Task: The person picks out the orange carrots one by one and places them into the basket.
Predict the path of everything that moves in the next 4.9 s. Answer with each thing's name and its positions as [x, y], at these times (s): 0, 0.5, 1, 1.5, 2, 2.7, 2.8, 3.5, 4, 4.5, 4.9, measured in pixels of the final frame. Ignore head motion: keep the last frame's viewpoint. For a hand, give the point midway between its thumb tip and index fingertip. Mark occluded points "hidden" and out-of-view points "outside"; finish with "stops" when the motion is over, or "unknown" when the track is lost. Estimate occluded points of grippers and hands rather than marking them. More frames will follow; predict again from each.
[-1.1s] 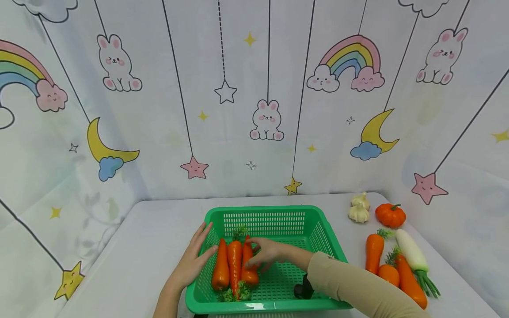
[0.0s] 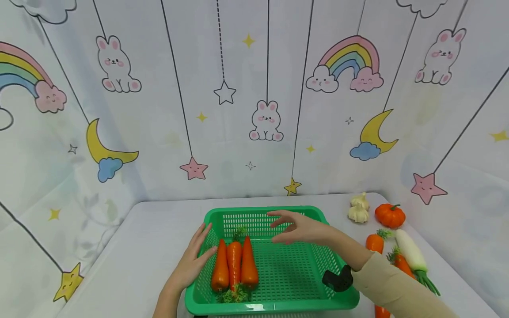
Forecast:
orange carrot: [375, 246] [375, 246] [375, 246] [375, 246] [375, 246] [375, 246] [375, 246] [370, 256] [367, 250] [358, 239] [350, 233]
right hand: [271, 228] [310, 215] [337, 212] [355, 214] [370, 217] [370, 234] [370, 235] [367, 243] [366, 236] [358, 224] [348, 218]

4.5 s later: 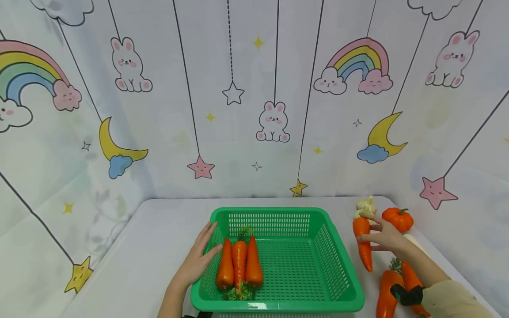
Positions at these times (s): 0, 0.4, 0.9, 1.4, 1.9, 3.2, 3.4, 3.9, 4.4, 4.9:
orange carrot: [363, 241] [355, 235] [335, 224] [306, 220] [289, 228] [266, 258] stops
right hand: [364, 227] [354, 220] [332, 208] [303, 206] [284, 216] [261, 247] [262, 249] [263, 244] [281, 220] [311, 211]

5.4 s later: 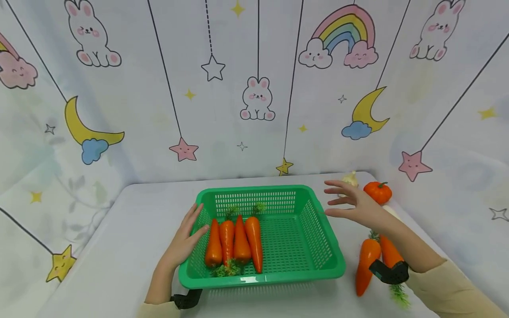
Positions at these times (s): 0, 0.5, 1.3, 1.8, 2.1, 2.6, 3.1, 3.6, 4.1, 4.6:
orange carrot: [392, 256] [392, 256] [392, 256] [392, 256] [389, 252] [382, 253] [384, 250] [373, 228] [347, 215] [317, 213]
right hand: [328, 197] [355, 210] [392, 232] [396, 244] [392, 246] [381, 247] [384, 245] [376, 226] [352, 212] [321, 212]

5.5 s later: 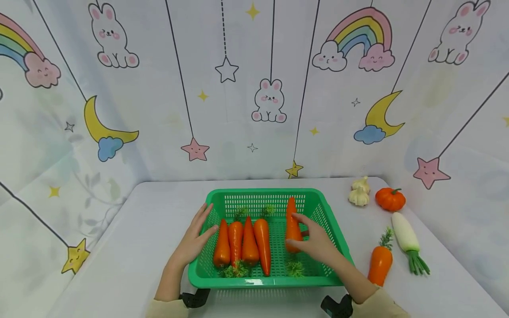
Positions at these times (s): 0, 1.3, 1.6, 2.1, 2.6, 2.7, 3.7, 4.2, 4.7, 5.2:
orange carrot: [293, 228] [276, 242] stops
orange carrot: [379, 268] [379, 268] [379, 268] [379, 268] [379, 268] [379, 268] [379, 268] [377, 267] [373, 255] [369, 237]
right hand: [290, 227] [273, 248] [274, 246] [295, 235] [337, 234] [347, 236] [384, 255] [378, 257] unknown

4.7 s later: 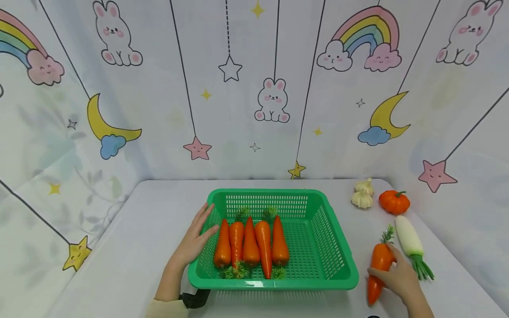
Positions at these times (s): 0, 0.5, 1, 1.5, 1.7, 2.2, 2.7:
orange carrot: [376, 262] [372, 246] [344, 227] [318, 233] [310, 235] [301, 244] [299, 246]

